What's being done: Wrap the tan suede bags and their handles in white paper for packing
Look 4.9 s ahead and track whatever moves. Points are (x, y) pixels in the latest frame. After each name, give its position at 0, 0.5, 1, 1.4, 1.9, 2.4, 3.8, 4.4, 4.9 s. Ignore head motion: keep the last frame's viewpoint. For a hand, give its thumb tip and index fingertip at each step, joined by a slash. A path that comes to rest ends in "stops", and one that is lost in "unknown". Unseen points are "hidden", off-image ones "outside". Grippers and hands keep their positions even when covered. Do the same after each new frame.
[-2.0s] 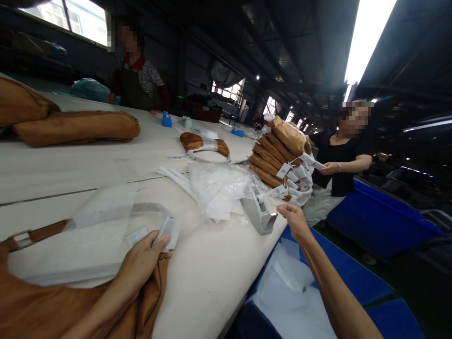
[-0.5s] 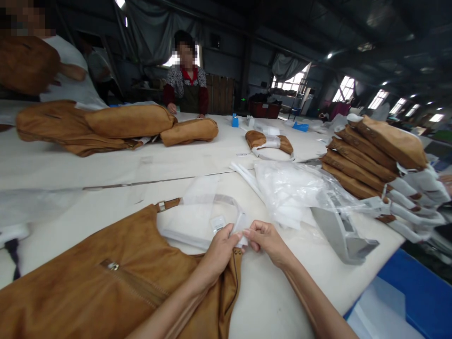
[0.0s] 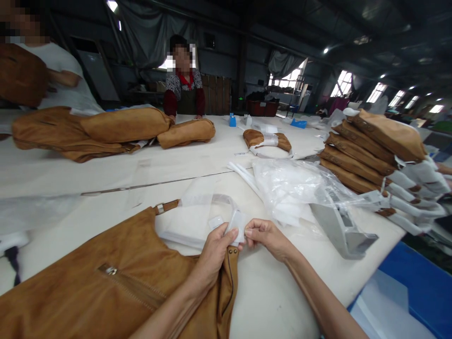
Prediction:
tan suede handbag: (121, 281) (127, 275) (124, 278) (109, 298) (115, 305) (140, 284) (169, 291) (177, 273) (177, 277)
small white paper wrap: (237, 227) (235, 228) (243, 231) (241, 232) (242, 238) (236, 220) hidden hidden hidden
left hand: (242, 229)/(242, 235) (240, 227)/(243, 229) (247, 231)/(242, 218) (244, 232)/(237, 217) (202, 229)/(207, 217) (136, 251)/(130, 249) (168, 237)/(159, 237) (162, 220)/(159, 236) (157, 230)/(157, 237)
right hand: (245, 232)/(247, 238) (239, 230)/(239, 237) (233, 235)/(236, 234) (244, 228)/(239, 234) (238, 231)/(236, 237) (230, 207)/(237, 218) (169, 239)/(179, 234) (300, 210)/(292, 202) (298, 195)/(290, 192)

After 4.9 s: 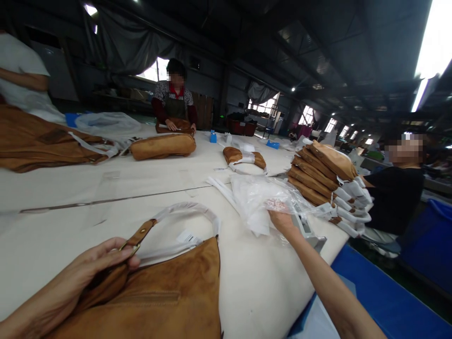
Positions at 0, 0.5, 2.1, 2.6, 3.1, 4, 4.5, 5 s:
tan suede handbag: (152, 294) outside hidden (152, 242) outside outside outside outside
small white paper sheet: (260, 212) (262, 221) hidden (143, 237) (137, 245) (131, 252) (127, 247) (128, 259)
left hand: (136, 244)/(130, 254) (132, 256)/(124, 259) unknown
right hand: (271, 208)/(264, 205) (267, 223)/(267, 224) unknown

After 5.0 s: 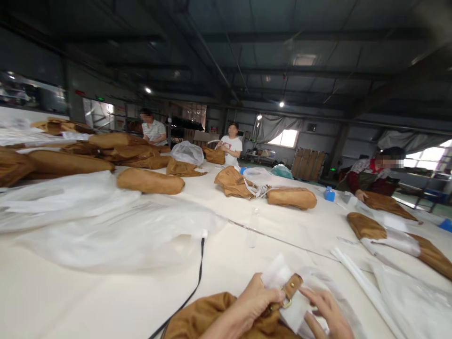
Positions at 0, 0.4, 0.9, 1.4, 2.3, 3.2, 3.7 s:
tan suede handbag: (226, 322) outside (226, 305) outside outside outside outside
small white paper sheet: (287, 287) (288, 282) (283, 282) (288, 279) (286, 279) (294, 289) (297, 299)
left hand: (285, 293)/(285, 289) (291, 290)/(287, 286) (289, 288)/(289, 289) (294, 292)/(289, 289) (294, 295)/(290, 296) (297, 303)/(289, 290) (290, 297)/(289, 300)

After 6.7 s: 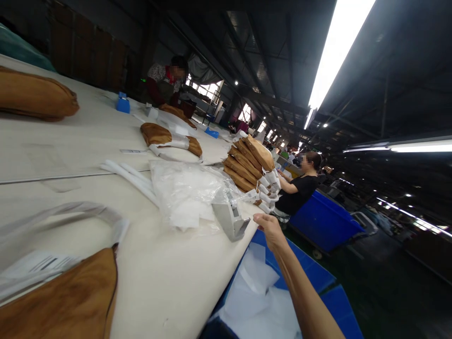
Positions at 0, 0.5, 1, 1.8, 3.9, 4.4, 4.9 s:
right hand: (253, 219)/(254, 222) (246, 227)/(245, 227) (168, 254)/(172, 263) unknown

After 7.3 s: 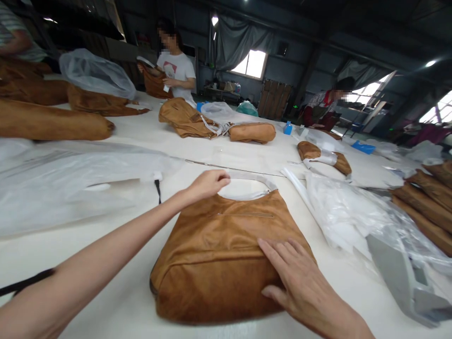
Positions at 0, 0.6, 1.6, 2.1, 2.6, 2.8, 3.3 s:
tan suede handbag: (230, 252) (237, 220) (229, 230) (224, 228) (225, 233) (225, 235) (223, 236)
left hand: (237, 181)/(235, 182) (232, 207)/(233, 200) (220, 222)/(216, 225) (233, 244)/(239, 229) (217, 218)/(200, 227) (218, 224)/(200, 234) (225, 248)/(226, 241)
right hand: (271, 285)/(257, 244) (269, 197)/(271, 197) (235, 336)/(227, 309) (266, 249)/(265, 232) (278, 234)/(282, 247) (279, 235)/(289, 253) (277, 241)/(284, 259)

